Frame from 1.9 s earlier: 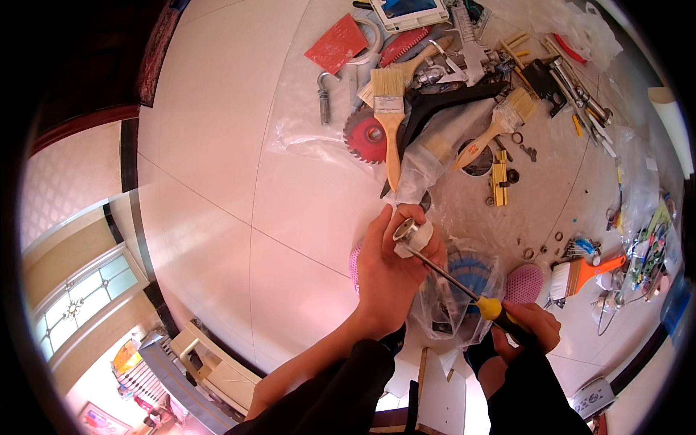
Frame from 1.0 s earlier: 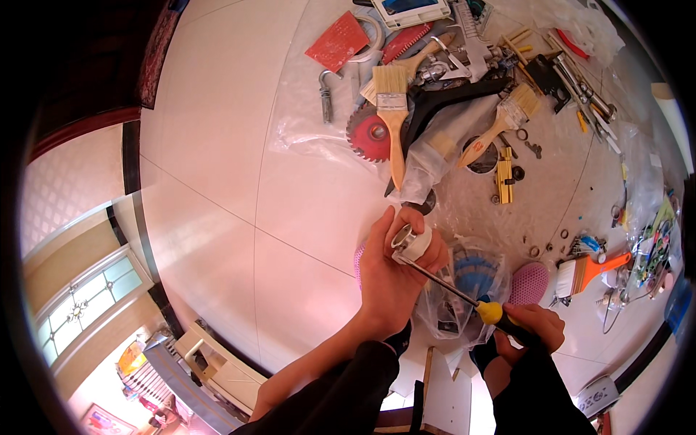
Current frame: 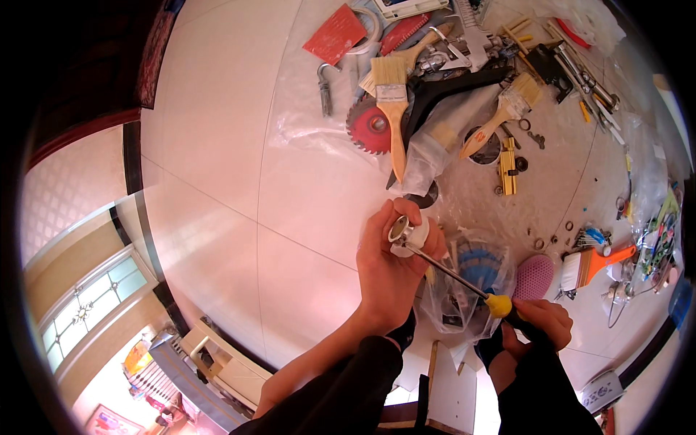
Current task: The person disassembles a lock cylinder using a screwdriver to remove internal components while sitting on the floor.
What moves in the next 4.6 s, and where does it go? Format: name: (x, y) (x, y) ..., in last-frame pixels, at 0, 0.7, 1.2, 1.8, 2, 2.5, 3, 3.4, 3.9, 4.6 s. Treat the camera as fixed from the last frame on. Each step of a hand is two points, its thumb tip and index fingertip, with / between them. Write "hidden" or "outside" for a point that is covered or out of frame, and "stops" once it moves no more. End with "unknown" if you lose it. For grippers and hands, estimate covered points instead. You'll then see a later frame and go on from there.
yellow and black screwdriver: (495, 303) (499, 304) (492, 298) (503, 299) (499, 297) (504, 302) (509, 304) (513, 308) (515, 307) (518, 304)
left hand: (391, 205)/(412, 231) (391, 208)/(407, 222) (389, 214)/(406, 223) (411, 230)/(421, 215) (403, 226)/(416, 212) (396, 223)/(412, 214) (404, 225)/(420, 218) (410, 233)/(422, 218) (417, 232)/(423, 222) (411, 216)/(421, 213)
right hand: (504, 326)/(519, 303) (510, 329)/(517, 310) (497, 323)/(507, 305) (512, 323)/(525, 297) (510, 326)/(521, 298) (516, 330)/(529, 306) (513, 334)/(525, 308) (522, 332)/(535, 306) (525, 336)/(535, 308) (526, 327)/(542, 301)

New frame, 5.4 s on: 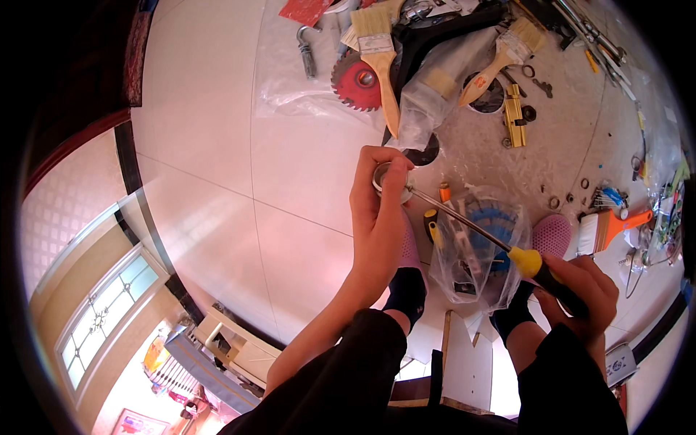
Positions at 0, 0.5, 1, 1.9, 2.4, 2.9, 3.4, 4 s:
yellow and black screwdriver: (522, 259) (493, 253) (485, 238) (456, 250) (463, 247) (453, 254) (466, 252) (465, 248)
small silver metal cylinder fitting: (389, 182) (378, 192) (372, 205) (365, 224) (369, 229) (370, 230) (378, 230) (376, 231)
left hand: (397, 160)/(407, 166) (410, 186)/(393, 184) (396, 197)/(388, 195) (382, 216)/(377, 217) (383, 219)/(379, 221) (386, 224)/(380, 223) (397, 220)/(390, 224) (397, 222)/(386, 223)
right hand: (535, 296)/(544, 263) (527, 302)/(538, 268) (539, 271)/(542, 248) (507, 279)/(518, 259) (499, 284)/(519, 244) (498, 280)/(509, 262) (519, 280)/(528, 254) (513, 279)/(523, 248)

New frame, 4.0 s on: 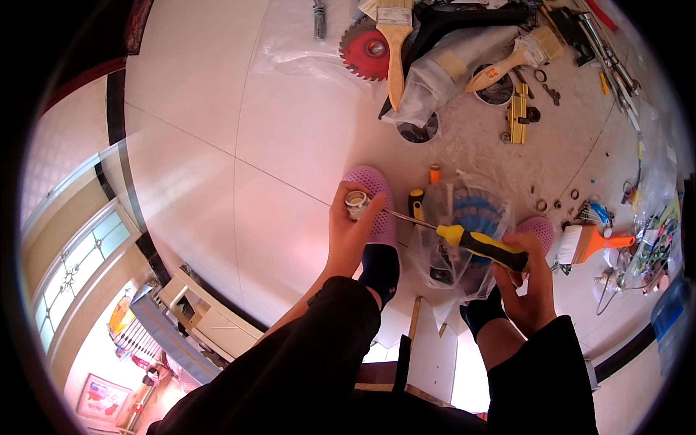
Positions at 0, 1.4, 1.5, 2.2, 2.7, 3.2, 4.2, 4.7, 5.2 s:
yellow and black screwdriver: (449, 233) (448, 251) (448, 254) (443, 255) (441, 255) (445, 248) (446, 239) (440, 254) (442, 246)
small silver metal cylinder fitting: (358, 203) (361, 216) (361, 217) (358, 212) (363, 213) stops
left hand: (381, 197)/(370, 197) (394, 220)/(370, 208) (398, 223)/(370, 211) (373, 197)/(370, 207) (351, 195)/(367, 210) unknown
right hand: (494, 272)/(508, 242) (494, 263)/(499, 273) (497, 258)/(493, 277) (472, 283)/(471, 264) (470, 261)/(468, 269) (466, 270)/(471, 258) (467, 257)/(473, 245) (460, 269)/(464, 261) (468, 265)/(474, 253)

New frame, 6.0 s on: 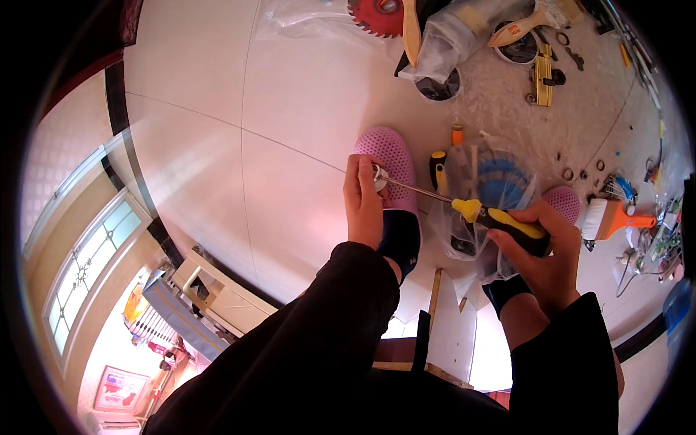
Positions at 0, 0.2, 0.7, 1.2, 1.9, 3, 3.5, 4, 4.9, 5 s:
yellow and black screwdriver: (465, 208) (463, 211) (467, 210) (459, 222) (456, 213) (465, 225) (466, 214) (457, 227) (513, 219) (504, 216)
small silver metal cylinder fitting: (378, 177) (375, 179) (380, 177) (377, 176) (373, 173) (381, 175) (381, 177) (380, 175) (410, 70) (396, 23)
left hand: (364, 162)/(379, 171) (362, 162)/(379, 170) (362, 160)/(378, 169) (366, 161)/(378, 169) (361, 161)/(376, 166) (374, 166)/(387, 167) (366, 160)/(386, 166) (359, 161)/(381, 168) (375, 47)/(415, 61) outside/(397, 12)
right hand: (498, 234)/(521, 227) (503, 222)/(519, 229) (504, 248)/(520, 226) (488, 255)/(500, 255) (484, 235)/(489, 219) (493, 231)/(484, 244) (492, 244)/(495, 222) (470, 250)/(475, 248) (542, 228)/(508, 263) (535, 216)/(498, 262)

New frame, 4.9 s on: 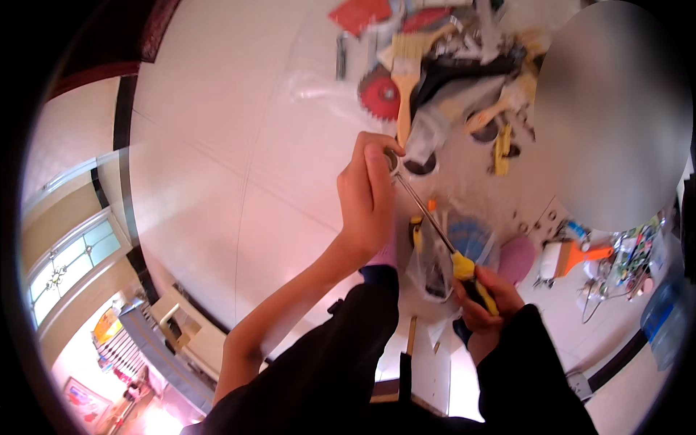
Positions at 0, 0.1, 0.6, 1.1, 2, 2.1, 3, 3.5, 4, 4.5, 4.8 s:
yellow and black screwdriver: (460, 262) (454, 260) (631, 317) hidden hidden hidden hidden hidden hidden hidden hidden
small silver metal cylinder fitting: (391, 163) (390, 137) hidden hidden hidden hidden hidden hidden hidden hidden hidden
left hand: (372, 146)/(395, 155) (360, 117)/(391, 127) unknown
right hand: (482, 265)/(459, 294) (477, 258)/(452, 293) (642, 346)/(599, 341) unknown

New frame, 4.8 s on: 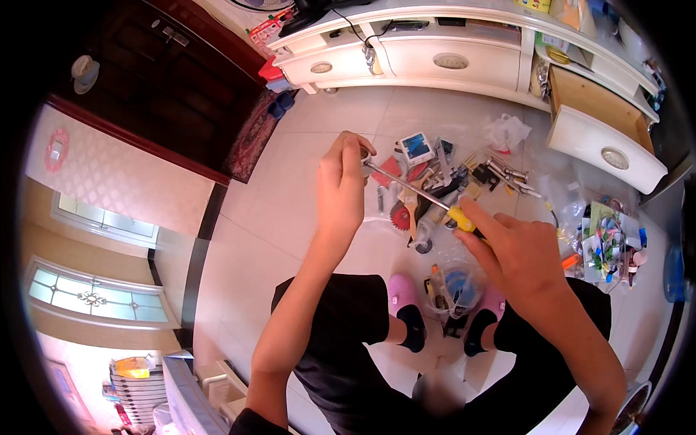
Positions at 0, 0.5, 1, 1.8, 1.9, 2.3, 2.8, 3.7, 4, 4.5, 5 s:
yellow and black screwdriver: (458, 216) (434, 240) (435, 289) (568, 136) (597, 116) (524, 259) (511, 269) (530, 265) (525, 268) (525, 268) (516, 254)
small silver metal cylinder fitting: (365, 161) (341, 144) (325, 143) (326, 150) (362, 184) (418, 305) (424, 302) (394, 295) (393, 290) (403, 288) (412, 280)
left hand: (349, 136)/(370, 157) (319, 123)/(349, 137) (286, 120)/(336, 125) (324, 136)/(337, 143) (370, 174)/(374, 180) (430, 307)/(429, 307) (435, 312)/(433, 307) (395, 294)/(405, 292) (397, 288)/(405, 286) (407, 290)/(412, 284) (413, 280)/(419, 277)
right hand: (461, 240)/(470, 209) (452, 230)/(424, 275) (454, 261)/(411, 326) (561, 143)/(551, 156) (579, 120)/(582, 135) (515, 266)/(519, 270) (503, 272)/(508, 270) (523, 267)/(527, 267) (521, 273)/(526, 269) (519, 274)/(525, 274) (506, 262)/(510, 262)

